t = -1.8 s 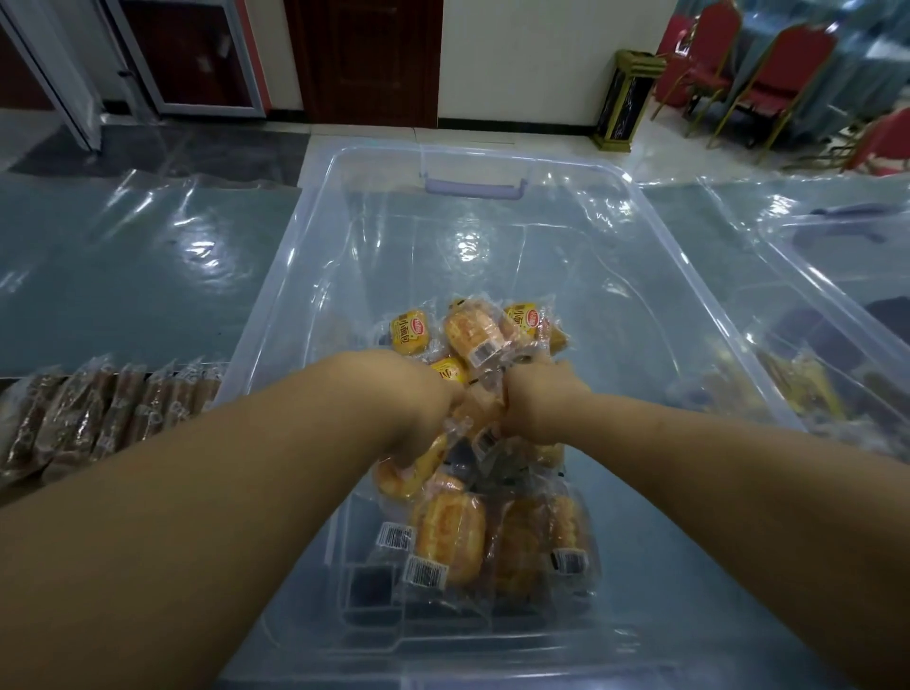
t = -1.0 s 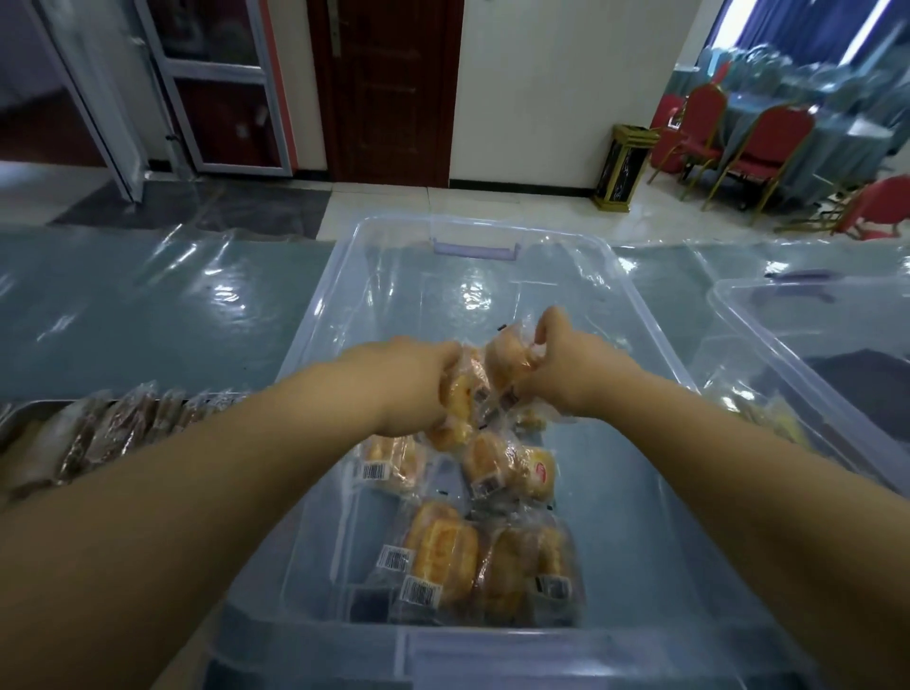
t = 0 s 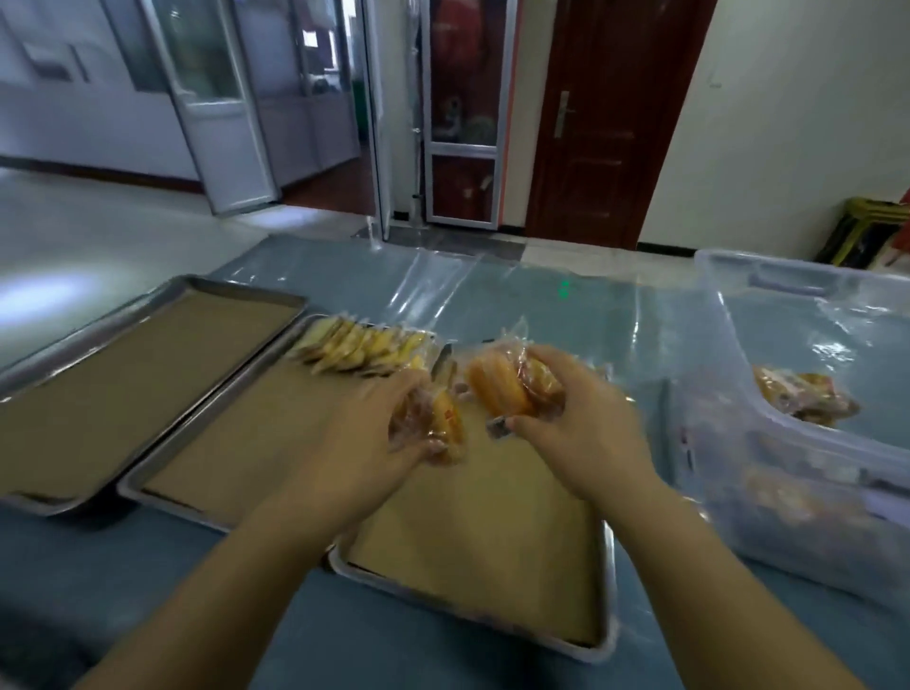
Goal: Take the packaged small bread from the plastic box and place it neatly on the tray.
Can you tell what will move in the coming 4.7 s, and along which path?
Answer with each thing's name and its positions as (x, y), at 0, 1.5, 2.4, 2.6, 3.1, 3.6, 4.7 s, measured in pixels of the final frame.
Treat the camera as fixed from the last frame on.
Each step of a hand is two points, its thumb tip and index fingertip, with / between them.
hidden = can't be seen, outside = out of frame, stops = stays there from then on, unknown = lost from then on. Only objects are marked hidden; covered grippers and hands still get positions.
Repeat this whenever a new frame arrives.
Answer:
bunch of wrapped small breads: (431, 420) (190, 338) (238, 322) (241, 324) (249, 312) stops
bunch of wrapped small breads: (512, 383) (233, 326) (272, 319) (272, 317) (279, 307) stops
left hand: (448, 444)/(446, 405) (177, 337)/(183, 310) (230, 319)/(234, 316) (237, 316)/(231, 319) (241, 306)/(245, 297) (184, 335)/(195, 330) (409, 441)/(412, 417)
right hand: (504, 420)/(517, 345) (197, 325)/(226, 303) (257, 329)/(264, 295) (250, 330)/(256, 305) (251, 313)/(265, 298) (221, 331)/(241, 325) (490, 454)/(516, 430)

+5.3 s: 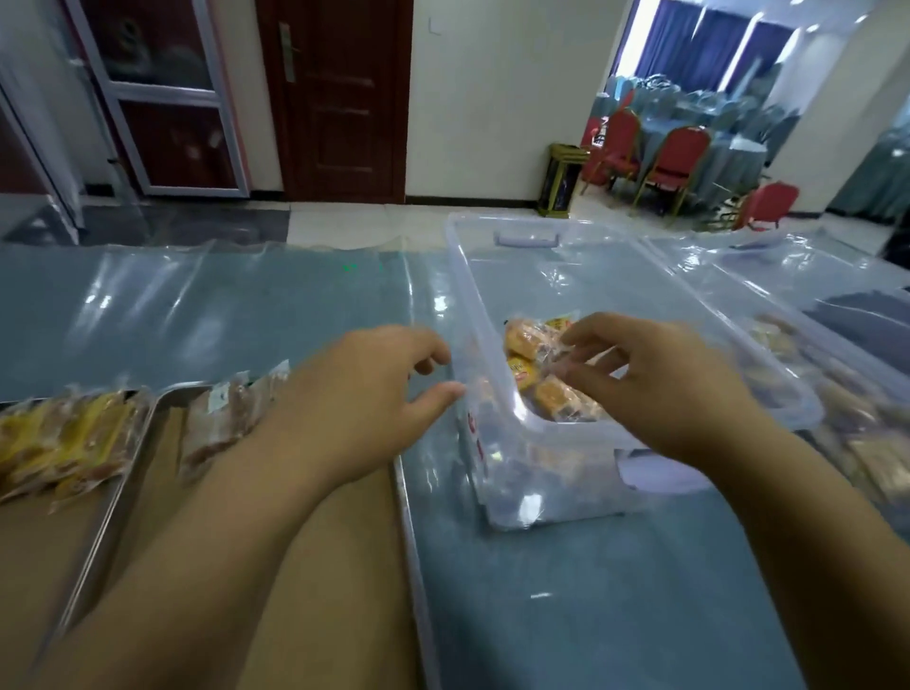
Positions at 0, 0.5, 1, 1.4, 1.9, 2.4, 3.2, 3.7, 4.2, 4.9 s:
bunch of wrapped small breads: hidden (575, 439) (575, 439) (559, 459) (545, 448) (514, 423) (531, 454) (560, 353) (506, 329) outside
bunch of wrapped small breads: hidden (623, 437) (623, 437) (620, 442) (624, 434) (625, 372) (638, 377) (613, 316) (625, 257) outside
left hand: (472, 384)/(458, 360) (585, 386)/(578, 367) (561, 431)/(550, 414) (549, 445)/(544, 442) (531, 433)/(527, 415) (503, 410)/(498, 384) (520, 425)/(528, 420) (549, 322)/(534, 323) (491, 310)/(464, 320) outside
right hand: (552, 366)/(556, 347) (623, 382)/(598, 349) (621, 437)/(601, 422) (622, 444)/(610, 437) (620, 426)/(607, 426) (621, 375)/(625, 364) (620, 369)/(628, 366) (612, 310)/(616, 310) (612, 241)/(631, 234) outside

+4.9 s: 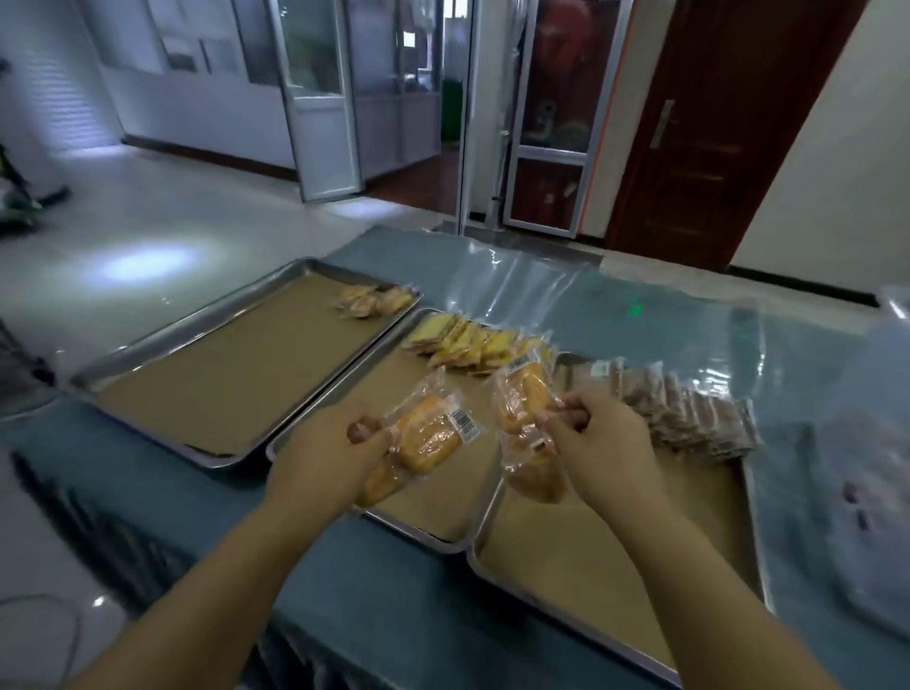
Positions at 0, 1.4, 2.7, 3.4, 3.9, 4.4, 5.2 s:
bunch of wrapped small breads: (415, 441) (287, 274) (308, 280) stops
bunch of wrapped small breads: (529, 427) (313, 282) (332, 292) stops
left hand: (392, 429)/(390, 434) (274, 268)/(278, 263) (298, 298)/(305, 283) (497, 437)/(507, 414) (803, 403)/(799, 384) outside outside
right hand: (537, 411)/(550, 415) (324, 274)/(317, 277) (337, 302)/(355, 292) (597, 460)/(622, 445) outside outside outside

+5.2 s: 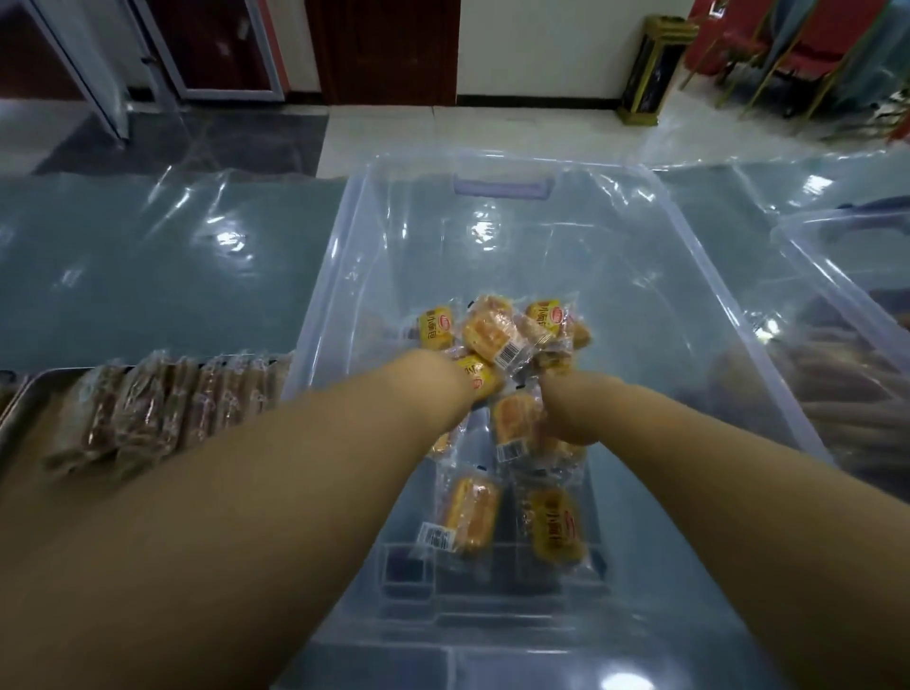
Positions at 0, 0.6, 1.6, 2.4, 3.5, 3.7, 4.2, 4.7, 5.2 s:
bunch of wrapped small breads: (469, 514) (469, 514) (469, 514) (461, 545) outside outside outside outside outside
bunch of wrapped small breads: (530, 428) (524, 437) (546, 404) (548, 407) (272, 454) outside outside outside outside
left hand: (431, 415)/(432, 408) (429, 448)/(432, 404) (439, 436)/(464, 393) (468, 529)/(508, 459) outside unknown
right hand: (542, 426)/(545, 398) (522, 453)/(535, 434) (548, 401)/(545, 389) (545, 395)/(547, 385) (257, 329)/(342, 361) outside outside outside outside

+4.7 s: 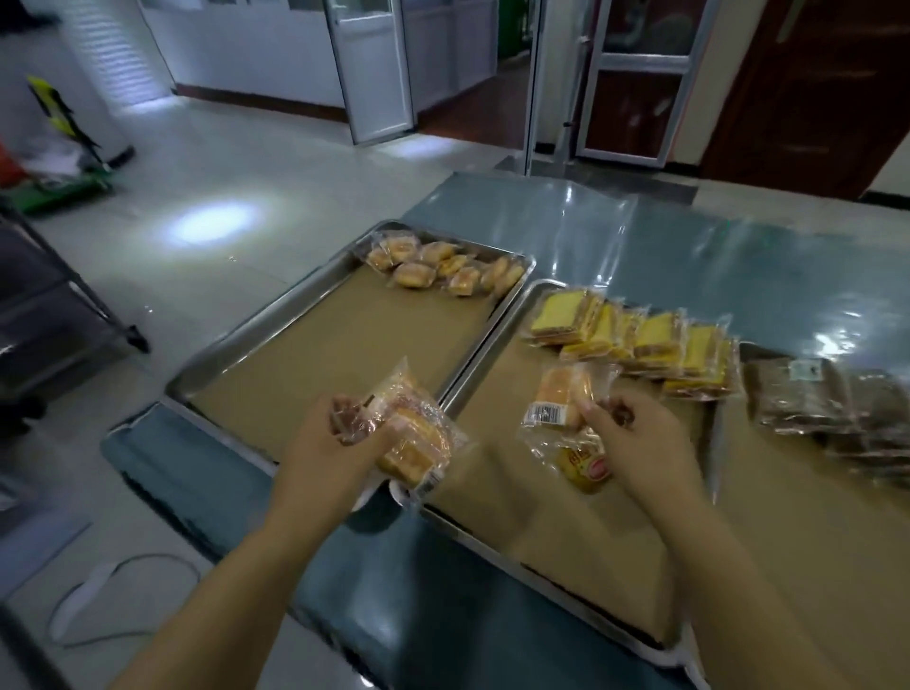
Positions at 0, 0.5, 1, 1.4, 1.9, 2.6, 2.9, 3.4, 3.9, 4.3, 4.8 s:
bunch of wrapped small breads: (408, 434) (379, 348) (408, 316) (428, 307) (415, 290) (419, 301) stops
bunch of wrapped small breads: (572, 424) (455, 337) (444, 312) (458, 298) (468, 304) stops
left hand: (402, 419)/(372, 411) (371, 338)/(355, 328) (397, 302)/(395, 291) (420, 286)/(415, 276) (398, 277)/(398, 263) (604, 521)/(596, 491) (850, 643)/(834, 607) outside unknown
right hand: (579, 394)/(589, 425) (460, 317)/(470, 332) (451, 301)/(462, 304) (465, 291)/(482, 287) (471, 273)/(486, 273) (706, 544)/(722, 513) outside outside outside outside outside

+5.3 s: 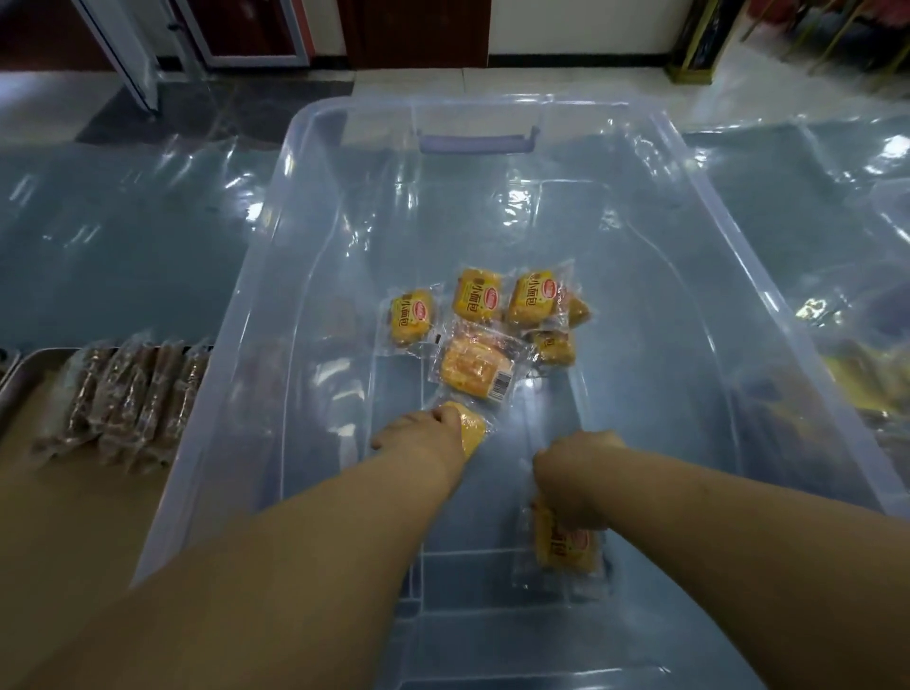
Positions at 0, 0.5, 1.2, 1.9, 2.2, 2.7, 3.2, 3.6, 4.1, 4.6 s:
bunch of wrapped small breads: (468, 400) (463, 412) (482, 382) (477, 378) (470, 341) (257, 252) outside outside outside outside
bunch of wrapped small breads: (566, 535) (577, 445) (540, 326) (532, 325) (547, 291) hidden hidden hidden outside outside
left hand: (426, 470)/(430, 409) (435, 445)/(449, 400) (455, 401)/(467, 330) (453, 394)/(459, 334) (446, 349)/(444, 309) (244, 420)/(89, 283) unknown
right hand: (581, 508)/(560, 475) (562, 419)/(563, 403) (534, 313)/(537, 286) (534, 322)/(540, 275) (559, 279)/(556, 245) (448, 207)/outside unknown

